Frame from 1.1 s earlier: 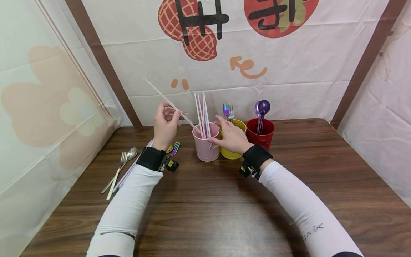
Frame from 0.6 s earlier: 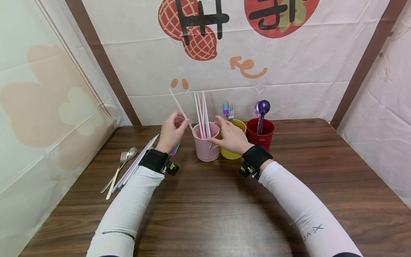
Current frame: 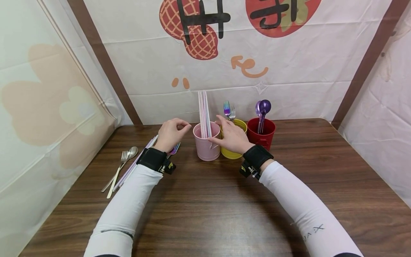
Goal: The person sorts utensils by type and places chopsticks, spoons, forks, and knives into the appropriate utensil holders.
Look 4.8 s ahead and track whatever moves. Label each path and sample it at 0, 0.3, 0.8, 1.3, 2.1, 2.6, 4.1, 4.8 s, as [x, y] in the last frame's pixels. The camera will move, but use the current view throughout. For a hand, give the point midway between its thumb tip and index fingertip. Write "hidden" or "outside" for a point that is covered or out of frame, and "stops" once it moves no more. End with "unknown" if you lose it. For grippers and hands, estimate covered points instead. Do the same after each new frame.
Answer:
iridescent fork: [174, 151] [174, 151] [174, 151] [161, 165] [163, 162] [167, 144] [194, 93] [220, 116]
left hand: [182, 126] [174, 126] [162, 140] [158, 161] [160, 158] [162, 140] [187, 93] [211, 114]
right hand: [204, 127] [204, 127] [204, 127] [204, 127] [204, 127] [204, 127] [227, 124] [227, 124]

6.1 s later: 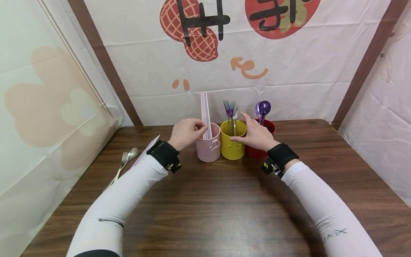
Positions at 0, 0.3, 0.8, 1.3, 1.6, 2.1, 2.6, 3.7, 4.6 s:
gold spoon with green handle: [165, 152] [165, 152] [165, 152] [161, 158] [162, 157] [162, 154] [166, 146] [205, 95] [248, 112]
left hand: [198, 128] [173, 128] [154, 150] [151, 160] [151, 159] [154, 154] [160, 143] [196, 97] [237, 109]
right hand: [227, 125] [227, 125] [227, 126] [227, 126] [227, 126] [227, 126] [227, 126] [255, 123] [254, 125]

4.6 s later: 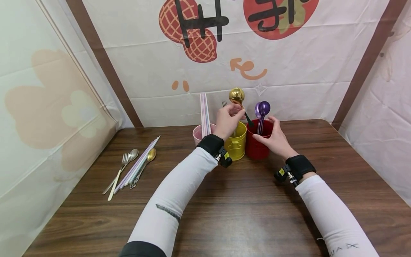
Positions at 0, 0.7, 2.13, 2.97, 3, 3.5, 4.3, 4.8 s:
gold spoon with green handle: [245, 113] [256, 128] stops
iridescent spoon with ornate handle: [144, 166] [144, 166] [144, 166] [144, 166] [144, 166] [144, 165] [167, 129] [191, 108]
left hand: [236, 110] [240, 126] [152, 131] [138, 165] [138, 165] [137, 164] [160, 128] [185, 105]

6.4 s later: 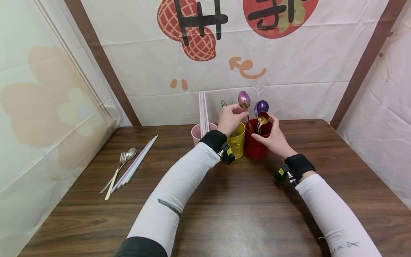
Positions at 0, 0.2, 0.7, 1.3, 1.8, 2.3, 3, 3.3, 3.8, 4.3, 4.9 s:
iridescent spoon with ornate handle: [247, 115] [251, 119] [252, 126] stops
light blue straw: [141, 161] [141, 161] [141, 161] [141, 161] [141, 161] [141, 161] [144, 154] [145, 154] [148, 149] [150, 128] [151, 95]
left hand: [239, 113] [243, 120] [239, 124] [209, 119] [176, 123] [139, 146] [135, 159] [134, 159] [137, 155] [143, 129] [152, 105]
right hand: [253, 124] [253, 124] [253, 124] [252, 124] [252, 124] [251, 116] [205, 125] [200, 128] unknown

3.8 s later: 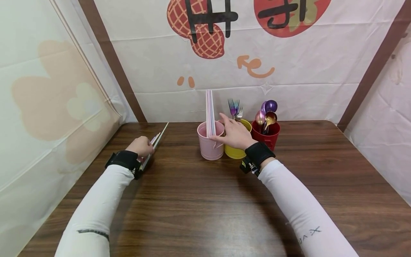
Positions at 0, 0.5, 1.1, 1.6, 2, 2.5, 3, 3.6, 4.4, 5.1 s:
light blue straw: [155, 146] [157, 125] [160, 92] [181, 97] [197, 111] [205, 115] stops
cream straw: hidden hidden hidden [143, 157] [143, 157] [143, 157] [143, 157] [143, 157] [147, 155] [152, 142]
left hand: [143, 152] [149, 126] [160, 102] [181, 106] [191, 119] [193, 128] [175, 129] [147, 140] [139, 156] [143, 142]

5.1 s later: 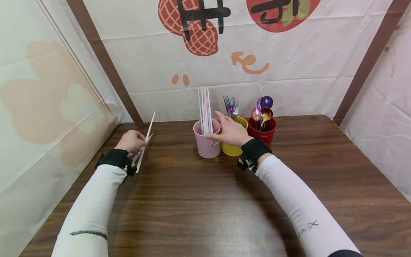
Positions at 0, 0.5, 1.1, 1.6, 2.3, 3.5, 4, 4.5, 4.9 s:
cream straw: [146, 142] [155, 111] [157, 91] [176, 101] [193, 112] [201, 114] stops
left hand: [138, 143] [149, 116] [159, 99] [173, 107] [188, 124] [137, 139] [134, 154] stops

